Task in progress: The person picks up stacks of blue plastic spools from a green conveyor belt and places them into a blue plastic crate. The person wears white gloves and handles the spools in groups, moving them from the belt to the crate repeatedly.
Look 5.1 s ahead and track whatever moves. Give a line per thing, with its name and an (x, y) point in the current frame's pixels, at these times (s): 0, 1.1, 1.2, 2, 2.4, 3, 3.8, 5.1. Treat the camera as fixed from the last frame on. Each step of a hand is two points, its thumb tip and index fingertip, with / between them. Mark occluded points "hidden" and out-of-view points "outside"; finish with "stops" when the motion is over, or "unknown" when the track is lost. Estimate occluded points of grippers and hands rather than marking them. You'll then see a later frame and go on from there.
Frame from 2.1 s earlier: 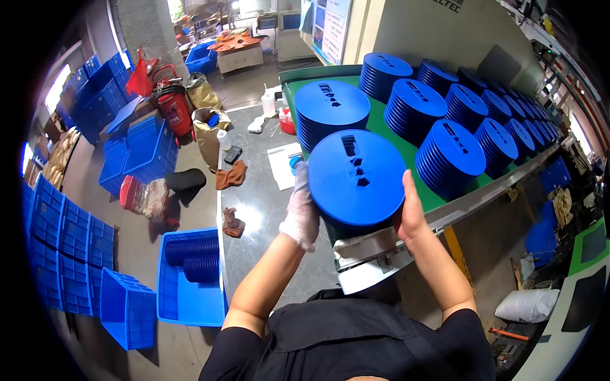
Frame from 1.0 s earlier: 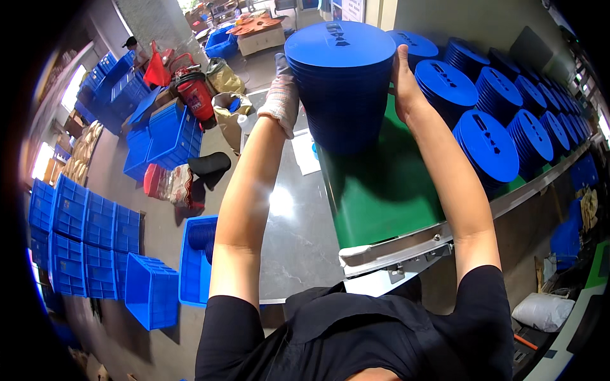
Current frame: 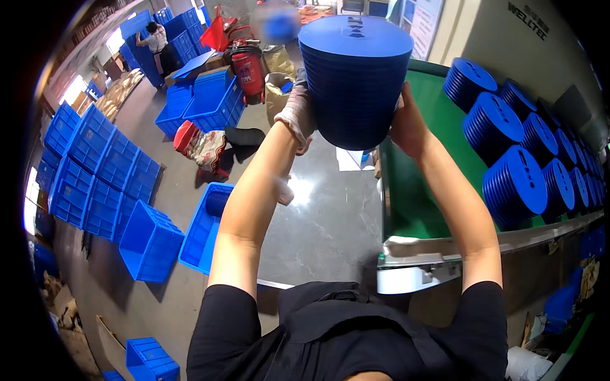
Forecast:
stack of blue spools: (356, 62) (267, 204) (270, 204) (275, 210) stops
stack of blue spools: (354, 122) hidden hidden hidden hidden (285, 221) stops
left hand: (312, 87)/(330, 85) (261, 229)/(275, 226) (262, 226)/(277, 225) (265, 223)/(275, 224) (267, 231)/(272, 229) (272, 290)/(270, 281) (304, 248)/(303, 239) (511, 168)/(507, 166)
right hand: (406, 80)/(377, 81) (299, 213)/(293, 216) (303, 211)/(296, 214) (306, 213)/(298, 217) (302, 213)/(297, 218) (337, 284)/(339, 289) (401, 354)/(400, 353) (555, 198)/(537, 183)

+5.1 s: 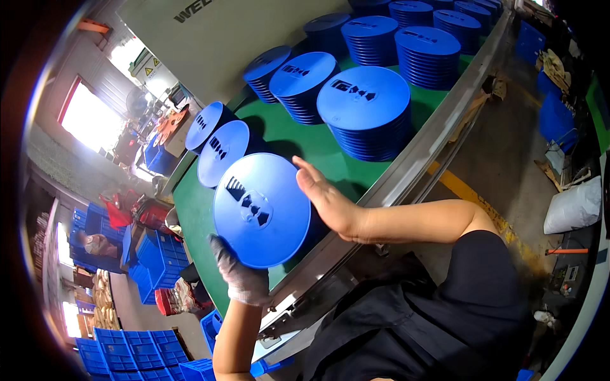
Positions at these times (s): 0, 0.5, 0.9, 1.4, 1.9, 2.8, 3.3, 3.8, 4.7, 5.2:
stack of blue spools: (265, 210) (337, 65) (346, 70) (344, 72) (229, 158) (211, 379) (242, 337) (241, 297) (234, 294) (234, 294)
stack of blue spools: (366, 111) (366, 111) (366, 111) (374, 130) (281, 225) (256, 325) (253, 338) (256, 297) stops
left hand: (211, 235)/(233, 212) (256, 69)/(285, 59) (266, 98)/(290, 82) (307, 104)/(336, 96) (226, 206)/(230, 185) outside (245, 349)/(250, 340) (252, 310)/(250, 306) (285, 325)/(287, 322) (292, 336)/(292, 330)
right hand: (303, 169)/(298, 160) (391, 9)/(359, 23) (408, 34)/(384, 44) (404, 58)/(377, 78) (310, 103)/(279, 126) (226, 350)/(227, 350) (258, 307)/(262, 311) (268, 265)/(272, 267) (307, 334)/(312, 334) (336, 338)/(337, 328)

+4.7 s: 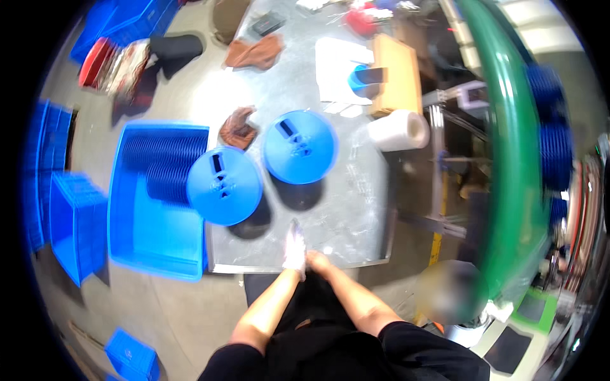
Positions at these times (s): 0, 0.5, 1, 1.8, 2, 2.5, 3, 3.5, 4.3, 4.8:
stack of blue spools: (562, 157) (562, 157) (562, 157) (562, 157) (562, 157) (550, 137) (588, 161) (567, 134) (583, 149) hidden
stack of blue spools: hidden (564, 173) (564, 173) (564, 173) (564, 173) (564, 173) (564, 173) (564, 173) (565, 187) (579, 281)
left hand: (306, 235)/(296, 227) (335, 268)/(331, 256) (342, 269)/(332, 249) (599, 181)/(584, 147) (565, 146)/(543, 131) (558, 108)/(548, 108) (584, 151)/(587, 139) (560, 119)/(568, 130) (559, 164)/(565, 144) unknown
right hand: (301, 254)/(300, 254) (382, 293)/(381, 280) (403, 323)/(402, 313) (564, 220)/(558, 208) (557, 181)/(542, 168) (564, 144)/(550, 125) (601, 182)/(599, 166) (578, 169)/(567, 154) (585, 184)/(573, 164) unknown

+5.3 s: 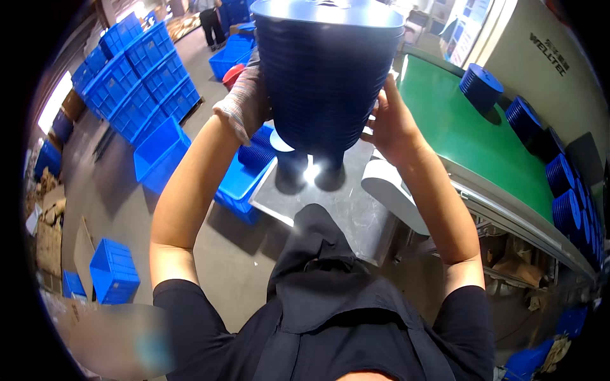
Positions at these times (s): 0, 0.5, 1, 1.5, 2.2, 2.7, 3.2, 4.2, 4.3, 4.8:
stack of blue spools: (327, 48) (280, 173) (283, 181) (269, 176) (267, 171) stops
stack of blue spools: (322, 122) (292, 215) hidden hidden (279, 189) stops
stack of blue spools: (481, 88) (481, 88) (481, 88) (481, 88) (481, 88) (481, 88) (481, 88) (474, 83) (476, 82) (516, 83)
left hand: (276, 39)/(299, 61) (248, 189)/(260, 185) (262, 194)/(275, 194) (253, 189)/(262, 190) (266, 245)/(269, 250) (328, 237)/(325, 233) (309, 109)/(312, 105) (454, 65)/(456, 70) (460, 65)/(463, 69) (508, 52)/(519, 60)
right hand: (391, 74)/(352, 86) (324, 175)/(317, 177) (311, 187)/(307, 187) (293, 182)/(293, 181) (350, 266)/(351, 264) (406, 324)/(405, 323) (478, 284)/(475, 277) (498, 88)/(485, 93) (494, 84)/(483, 88) (541, 82)/(529, 72)

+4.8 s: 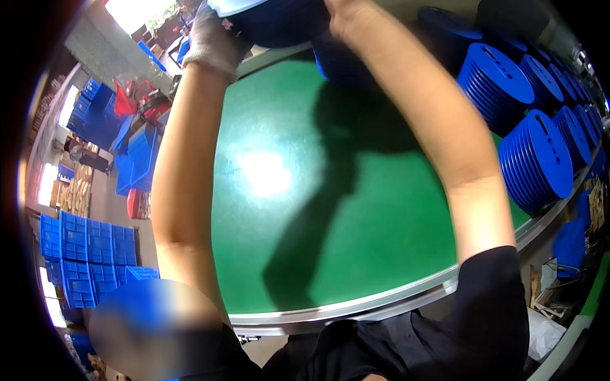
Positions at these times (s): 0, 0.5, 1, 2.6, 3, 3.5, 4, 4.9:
stack of blue spools: (272, 17) (353, 9) (347, 1) (161, 345) (228, 302) (245, 271) (236, 263) hidden
stack of blue spools: (345, 62) (345, 62) (363, 56) (205, 357) (219, 309) (232, 271) hidden hidden
left hand: outside outside (317, 22)/(338, 18) (181, 371)/(177, 361) (212, 321)/(214, 312) (234, 287)/(231, 283) (236, 309)/(241, 304) (343, 346)/(347, 329)
right hand: outside outside (410, 18)/(385, 24) (175, 343)/(176, 336) (227, 297)/(224, 292) (238, 259)/(238, 257) (260, 281)/(263, 280) (419, 335)/(419, 333)

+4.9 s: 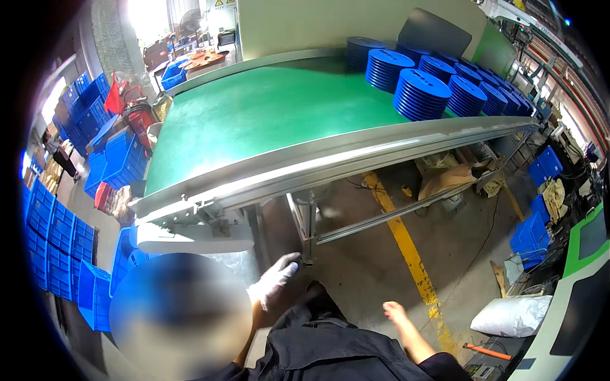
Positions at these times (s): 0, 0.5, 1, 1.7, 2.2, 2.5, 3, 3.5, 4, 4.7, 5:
stack of blue spools: (363, 53) (363, 53) (363, 53) (358, 47) (355, 19) (383, 22) (426, 59) (424, 63) (425, 62) (427, 59) (390, 42)
left hand: (293, 269)/(295, 258) (323, 82)/(331, 81) (317, 66)/(331, 56) (340, 58)/(337, 49) outside outside/(378, 2) (398, 27)/(405, 42) (402, 33)/(401, 50) (387, 36)/(401, 43) (390, 30)/(402, 41) (356, 15)/(362, 24)
right hand: (382, 303)/(381, 302) (384, 218)/(372, 209) (429, 27)/(417, 29) (377, 39)/(374, 50) outside/(359, 7) (410, 3)/(390, 14) (456, 44)/(441, 56) (457, 52)/(442, 62) (454, 49)/(441, 54) (456, 47)/(443, 51) (419, 31)/(403, 36)

